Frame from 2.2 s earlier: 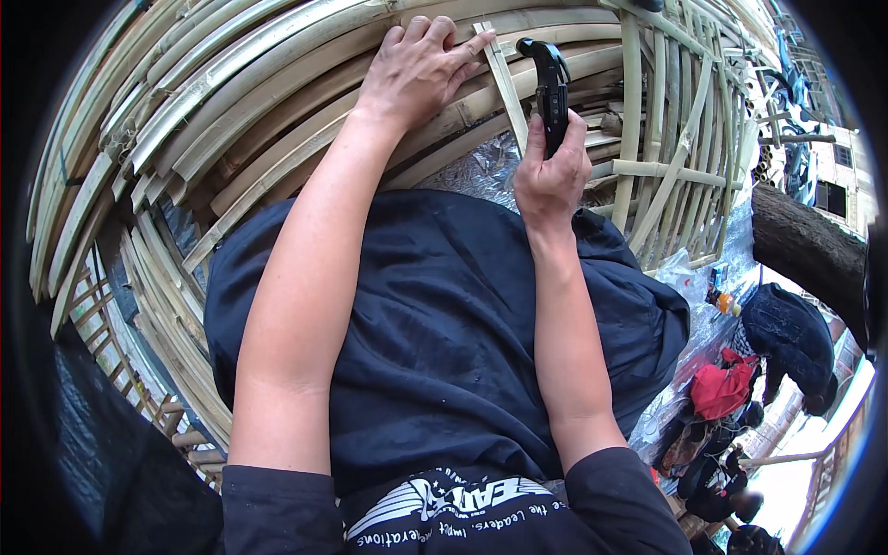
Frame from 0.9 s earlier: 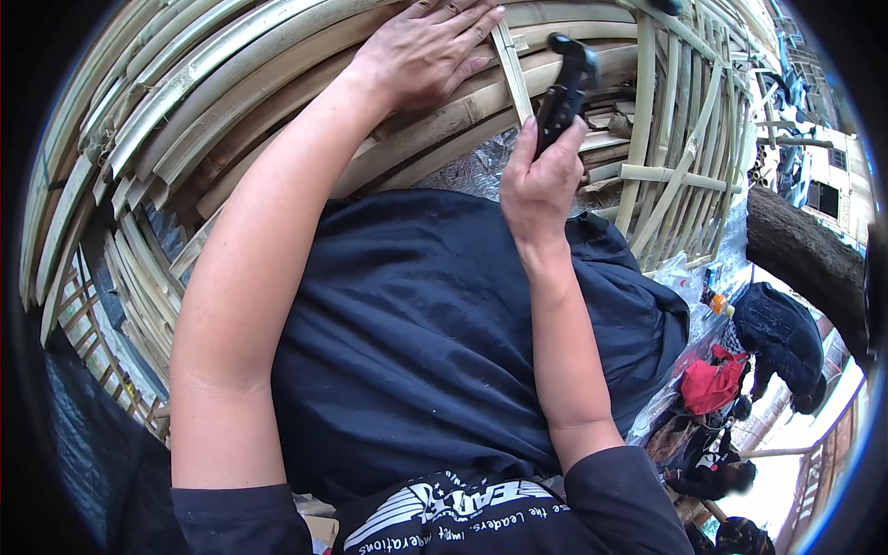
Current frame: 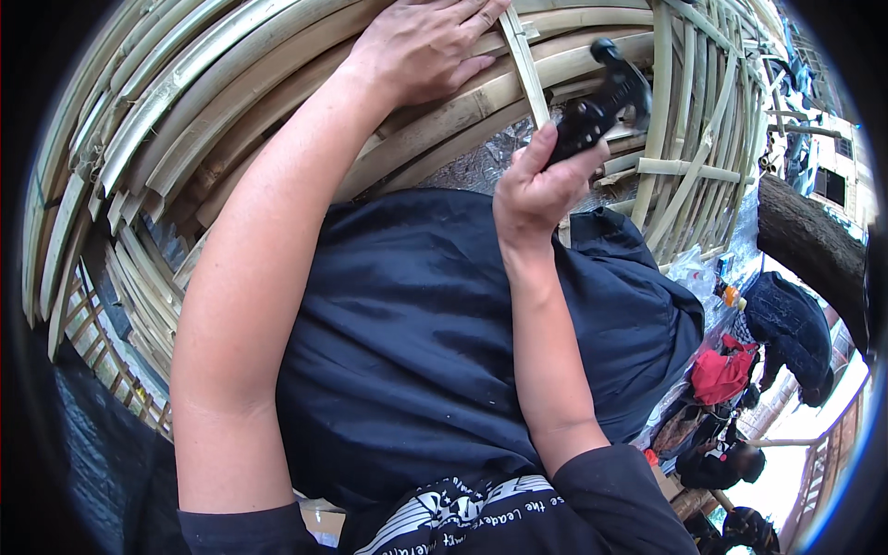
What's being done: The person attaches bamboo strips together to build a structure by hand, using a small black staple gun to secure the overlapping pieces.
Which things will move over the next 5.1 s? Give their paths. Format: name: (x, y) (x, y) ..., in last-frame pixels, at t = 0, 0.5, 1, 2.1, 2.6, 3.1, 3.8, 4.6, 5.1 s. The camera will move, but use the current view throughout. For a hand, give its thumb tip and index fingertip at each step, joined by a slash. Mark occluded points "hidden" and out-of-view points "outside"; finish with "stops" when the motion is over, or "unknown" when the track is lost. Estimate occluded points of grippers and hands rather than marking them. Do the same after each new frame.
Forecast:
small black multi-tool hammer: (595, 107) (544, 82) (575, 89) (597, 105) (632, 148) (547, 81) (582, 87) (541, 80) (618, 113)
right hand: (532, 117)/(561, 108) (533, 113)/(561, 106) (544, 116)/(561, 114) (557, 123)/(583, 129) (547, 117)/(566, 124) (543, 109)/(571, 112) (549, 111)/(567, 117) (539, 106)/(559, 110) (554, 125)/(579, 130)

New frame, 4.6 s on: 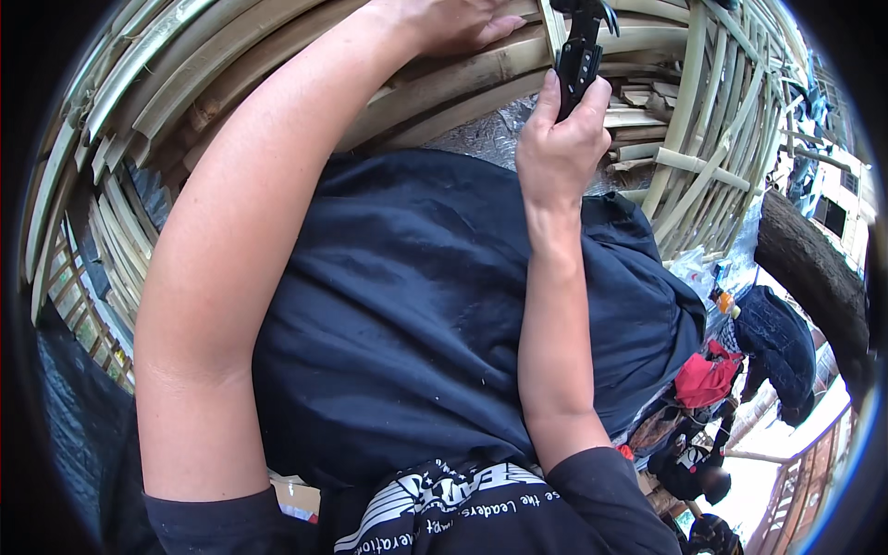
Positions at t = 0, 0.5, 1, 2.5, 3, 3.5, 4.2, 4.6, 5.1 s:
small black multi-tool hammer: (581, 50) (657, 97) (657, 98) (667, 96) (632, 81) (638, 78) (630, 76) stops
long split bamboo strip: hidden hidden hidden hidden hidden (303, 96) (336, 85) (330, 78) (322, 86)
left hand: (529, 3)/outside (537, 13)/outside (534, 5)/outside (529, 10)/outside (531, 16)/outside (498, 8)/outside (495, 12)/outside (494, 11)/outside (468, 7)/outside
right hand: (576, 74)/(595, 83) (590, 97)/(614, 107) (571, 83)/(597, 88) (608, 83)/(627, 100) (590, 87)/(612, 100) (609, 84)/(614, 102) (599, 87)/(610, 102) stops

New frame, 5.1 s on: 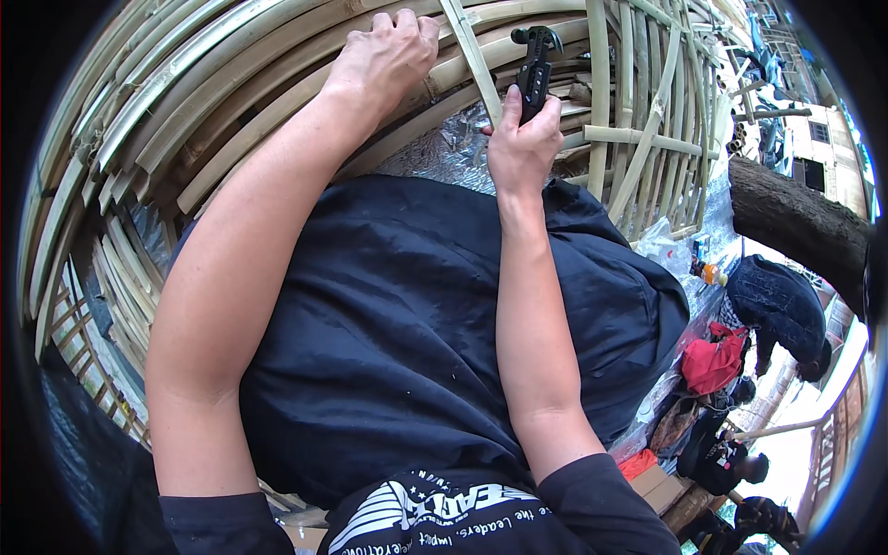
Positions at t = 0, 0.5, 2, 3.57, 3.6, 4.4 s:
small black multi-tool hammer: (534, 71) (540, 7) (525, 27) (525, 45) (525, 45) (531, 40)
long split bamboo strip: (284, 135) (285, 110) (261, 116) (274, 105) stops
left hand: (391, 50)/(406, 24) (387, 59)/(398, 34) (388, 52)/(390, 40) (423, 55)/(421, 38) (423, 55)/(422, 39) (416, 43)/(410, 40)
right hand: (512, 90)/(526, 103) (498, 1)/(523, 12) (489, 23)/(511, 35) (478, 65)/(506, 75) stops

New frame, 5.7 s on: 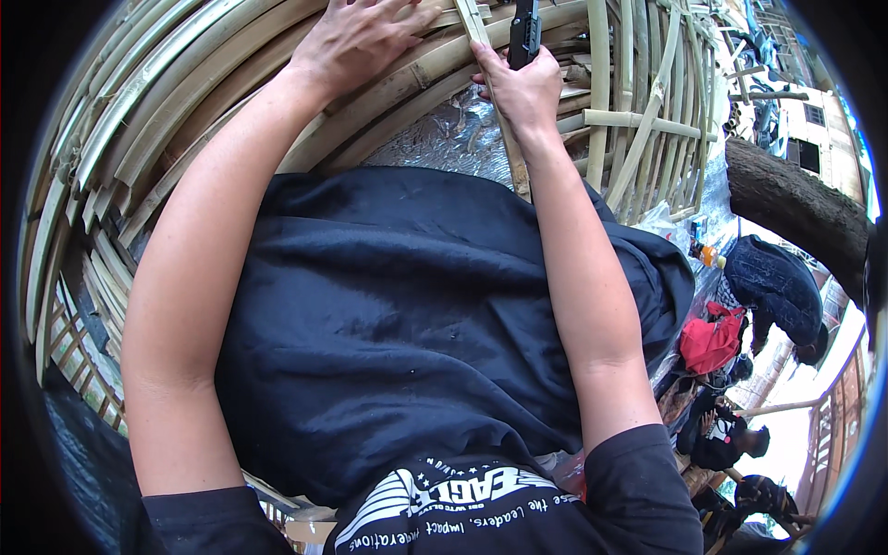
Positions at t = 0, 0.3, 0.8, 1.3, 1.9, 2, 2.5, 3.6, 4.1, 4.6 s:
small black multi-tool hammer: (524, 28) (526, 28) (533, 65) (489, 61) (546, 74) (552, 77) (544, 73) (532, 72) (559, 62) (533, 60)
long split bamboo strip: (250, 103) (254, 100) (260, 102) (255, 103) (260, 93) (255, 97) (258, 103) (267, 100) stops
right hand: (473, 46)/(503, 59) (474, 47)/(505, 64) (511, 81)/(503, 94) (475, 79)/(488, 86) (518, 83)/(533, 97) (526, 83)/(536, 97) (520, 84)/(529, 99) (515, 87)/(529, 93) (532, 71)/(547, 81) (522, 73)/(503, 93)

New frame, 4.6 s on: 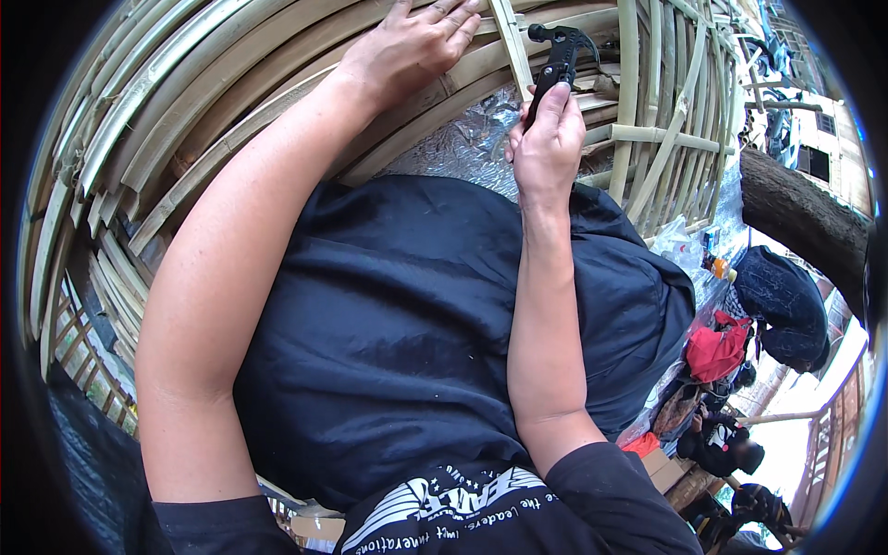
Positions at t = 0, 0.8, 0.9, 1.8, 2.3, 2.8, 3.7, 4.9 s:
small black multi-tool hammer: (558, 69) (560, 70) (536, 64) (535, 58) (534, 56) (540, 53) (548, 74) (552, 80)
long split bamboo strip: (280, 101) (278, 101) (282, 101) (279, 101) (282, 100) (277, 101) (279, 100) (321, 74)
left hand: (444, 40)/(471, 14) (451, 37)/(468, 14) (452, 38)/(467, 14) (450, 37)/(466, 10) (452, 41)/(468, 11) (449, 43)/(465, 15) (469, 41)/(485, 8) (509, 19)/(495, 4)
right hand: (547, 83)/(526, 101) (512, 81)/(523, 84) (517, 84)/(530, 84) (531, 75)/(543, 79) (517, 77)/(532, 87) (532, 75)/(548, 85) (530, 94)/(546, 103) (532, 97)/(544, 106)

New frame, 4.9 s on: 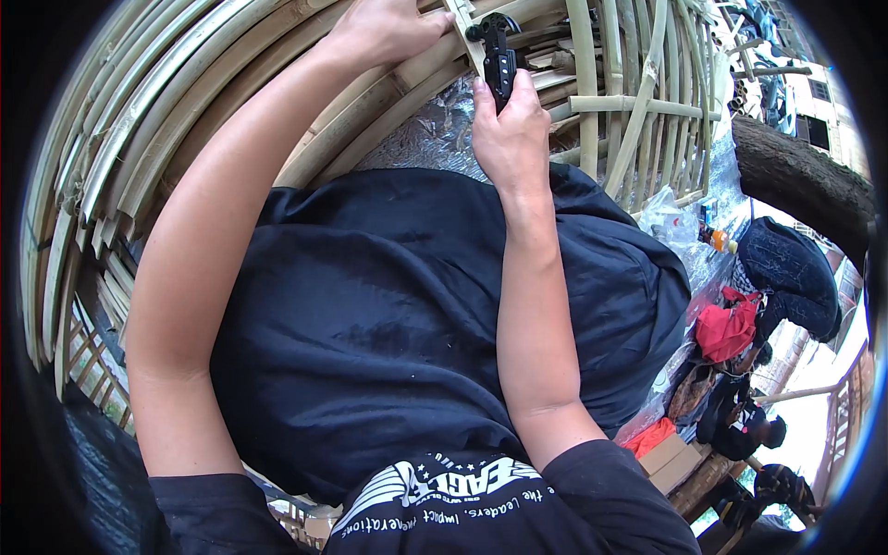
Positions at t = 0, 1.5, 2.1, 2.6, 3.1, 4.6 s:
small black multi-tool hammer: (498, 61) (483, 62) (494, 61) (490, 63) (492, 55) (494, 37)
long split bamboo strip: (277, 92) (275, 118) (286, 117) (284, 121) (283, 119) (294, 117)
left hand: (445, 9)/outside outside/(398, 23) outside/(400, 24) outside/(402, 23) outside/(398, 23) outside/(408, 16)
right hand: (479, 81)/(495, 89) (469, 84)/(483, 91) (470, 84)/(487, 92) (473, 84)/(486, 92) (478, 74)/(489, 83) (486, 51)/(503, 62)

